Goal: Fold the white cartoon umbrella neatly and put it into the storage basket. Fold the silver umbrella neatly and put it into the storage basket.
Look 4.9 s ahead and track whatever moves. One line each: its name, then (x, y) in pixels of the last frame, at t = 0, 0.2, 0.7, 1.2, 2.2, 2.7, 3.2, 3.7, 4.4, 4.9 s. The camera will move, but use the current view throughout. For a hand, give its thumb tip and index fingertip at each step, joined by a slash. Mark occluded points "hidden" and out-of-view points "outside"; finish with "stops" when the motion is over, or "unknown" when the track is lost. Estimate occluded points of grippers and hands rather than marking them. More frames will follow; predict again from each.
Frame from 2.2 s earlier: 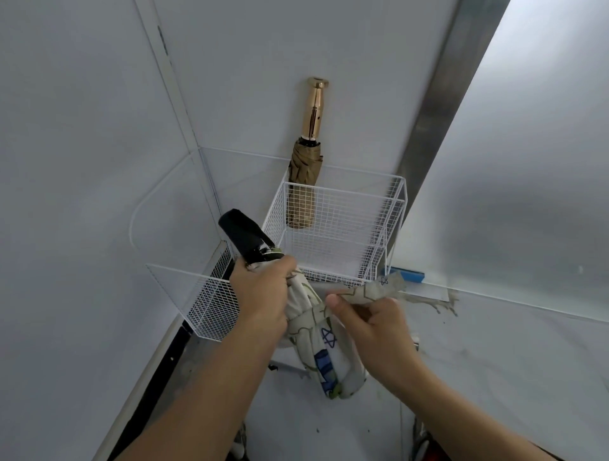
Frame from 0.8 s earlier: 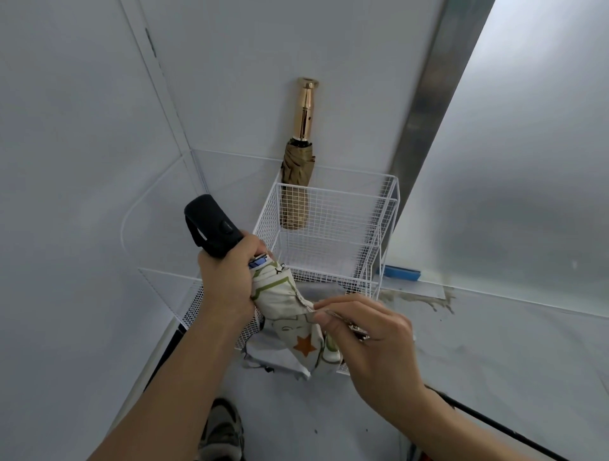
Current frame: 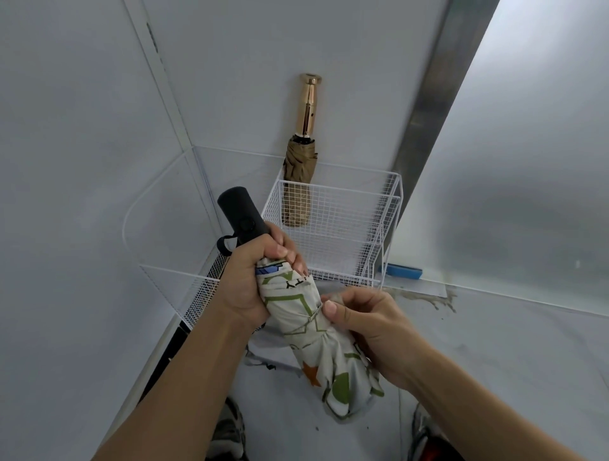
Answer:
white cartoon-print umbrella with black handle: (297, 309) (295, 318) (303, 330) (314, 330) (378, 165) (379, 175) (382, 175) (385, 174) stops
silver umbrella: (271, 347) (271, 347) (271, 347) (271, 347) (271, 347) (271, 347) (271, 347) (271, 347) (298, 316) (373, 337)
left hand: (291, 256)/(284, 250) (290, 261)/(280, 253) (283, 241)/(275, 256) (268, 213)/(286, 216) (278, 248)/(254, 220) (275, 245)/(256, 222) (277, 244)/(262, 225) (276, 246)/(260, 221) (262, 257)/(262, 244) (319, 344)/(306, 258)
right hand: (320, 312)/(322, 313) (304, 321)/(284, 331) (293, 354)/(284, 325) (291, 342)/(297, 330) (367, 173)/(388, 150) (366, 171)/(388, 169) (371, 169)/(402, 159) (379, 187)/(407, 187) (362, 320)/(362, 321) (404, 274)/(404, 275)

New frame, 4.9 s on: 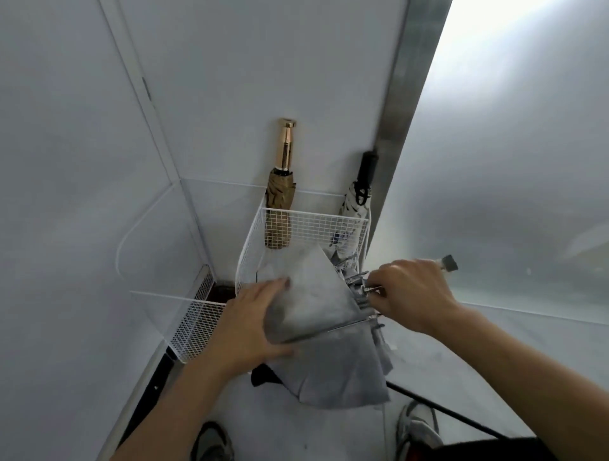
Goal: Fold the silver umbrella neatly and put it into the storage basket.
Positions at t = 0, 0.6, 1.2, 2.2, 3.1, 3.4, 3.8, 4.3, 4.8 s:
silver umbrella: (328, 323) (327, 290) (324, 336) (300, 338) (286, 332) (289, 345) (275, 329) (293, 334) (279, 323)
left hand: (301, 351)/(287, 276) (298, 319)/(283, 294) (315, 280)/(320, 267) (307, 264)/(296, 274) (286, 293)/(284, 294) (275, 263)/(269, 287) (257, 242)/(285, 256) (247, 244)/(280, 258) (256, 240)/(286, 259)
right hand: (370, 286)/(371, 287) (337, 299)/(345, 279) (314, 334)/(320, 318) (300, 349)/(304, 313) (334, 300)/(347, 271) (330, 315)/(341, 325) (306, 332)/(310, 347) (317, 290)/(316, 289) (293, 311)/(301, 310)

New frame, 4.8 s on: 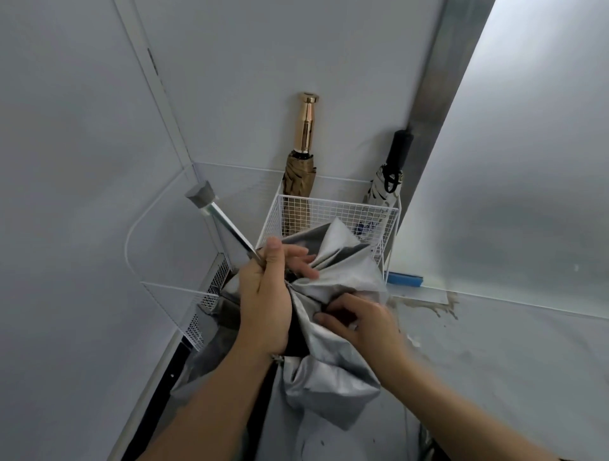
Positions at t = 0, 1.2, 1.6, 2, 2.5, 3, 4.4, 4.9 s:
silver umbrella: (300, 337) (303, 335) (317, 352) (322, 378) (285, 339) (298, 339) (309, 345) (311, 378)
left hand: (272, 235)/(307, 258) (246, 240)/(273, 264) (306, 245)/(327, 272) (299, 235)/(323, 286) (226, 229)/(259, 272) (252, 234)/(292, 268) (261, 231)/(297, 260) (320, 248)/(333, 278)
right hand: (314, 316)/(322, 313) (307, 340)/(319, 281) (337, 333)/(336, 328) unknown

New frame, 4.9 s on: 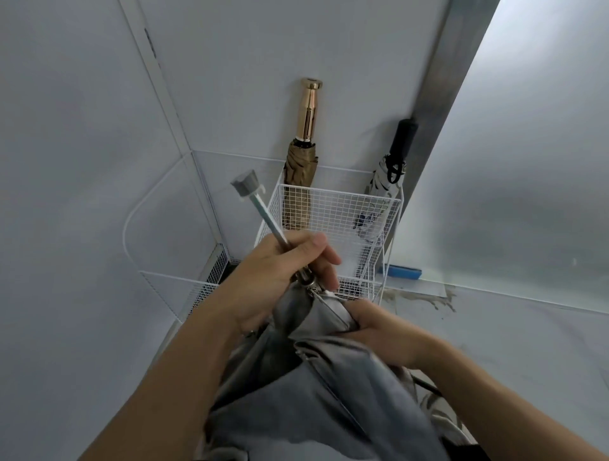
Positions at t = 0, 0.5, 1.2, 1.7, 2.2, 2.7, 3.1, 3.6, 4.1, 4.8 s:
silver umbrella: (314, 366) (330, 371) (304, 350) (311, 342) (278, 335) (292, 338) (311, 345) (318, 334) (312, 330) (316, 363)
left hand: (326, 234)/(338, 265) (310, 218)/(325, 279) (254, 215)/(291, 252) (260, 214)/(293, 254) (262, 217)/(284, 256) (273, 218)/(296, 257) (277, 220)/(304, 262) (286, 220)/(317, 261) (264, 224)/(294, 257) (321, 245)/(321, 241)
right hand: (319, 337)/(317, 339) (313, 322)/(313, 308) (329, 318)/(328, 312) (315, 304)/(320, 303) (371, 273)/(371, 262) (302, 327)/(303, 317) (307, 317)/(312, 315) (321, 302)/(329, 305) (306, 328)/(326, 278) (320, 358)/(302, 340)

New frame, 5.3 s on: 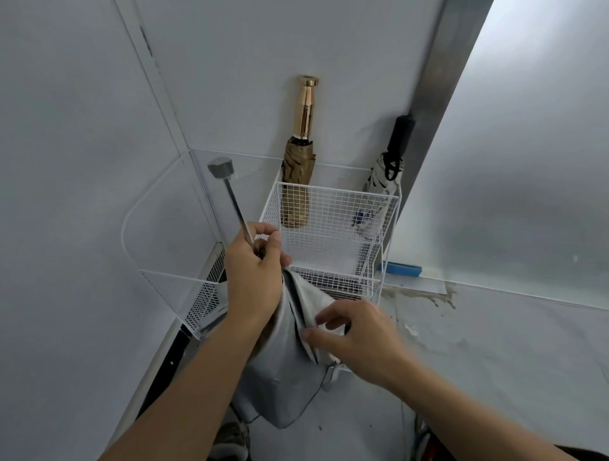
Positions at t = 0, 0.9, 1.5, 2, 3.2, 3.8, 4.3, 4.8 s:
silver umbrella: (285, 342) (299, 341) (297, 332) (282, 320) (271, 326) (290, 334) (266, 323) (280, 326)
left hand: (274, 232)/(279, 234) (283, 253)/(287, 255) (259, 230)/(264, 232) (262, 229)/(260, 228) (234, 242)/(238, 238) (273, 247)/(274, 245) (220, 251)/(218, 248) (240, 243)/(243, 241)
right hand: (300, 330)/(312, 321) (370, 262)/(368, 272) (381, 258)/(385, 251) (307, 366)/(313, 324) (338, 290)/(345, 272) (367, 265)/(361, 282) (282, 382)/(290, 323) (333, 290)/(336, 298)

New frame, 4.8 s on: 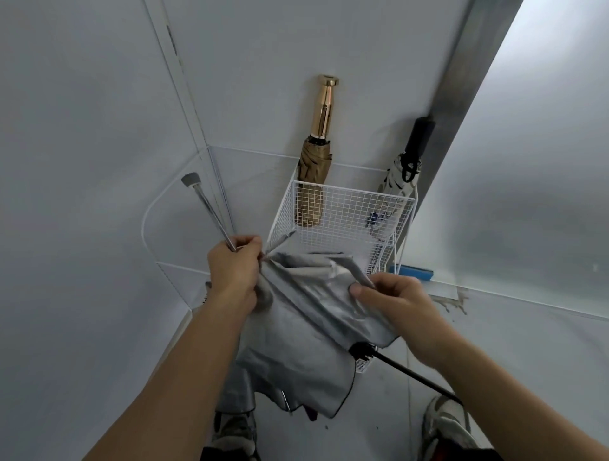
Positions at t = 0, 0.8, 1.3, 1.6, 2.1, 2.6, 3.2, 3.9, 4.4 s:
silver umbrella: (295, 323) (304, 336) (323, 342) (309, 325) (319, 339) (290, 339) (298, 335) (312, 335) (295, 316)
left hand: (256, 240)/(260, 238) (298, 250)/(302, 251) (321, 245)/(323, 245) (284, 238)/(285, 239) (294, 223)/(302, 225) (266, 241)/(267, 238) (280, 240)/(280, 244) (286, 246)/(285, 245) (249, 248)/(247, 248)
right hand: (349, 290)/(351, 298) (365, 287)/(366, 283) (361, 265)/(364, 275) (356, 276)/(354, 269) (345, 362)/(332, 347) (317, 347)/(317, 287) (330, 335)/(328, 298) (381, 265)/(384, 259) (346, 292)/(339, 296)

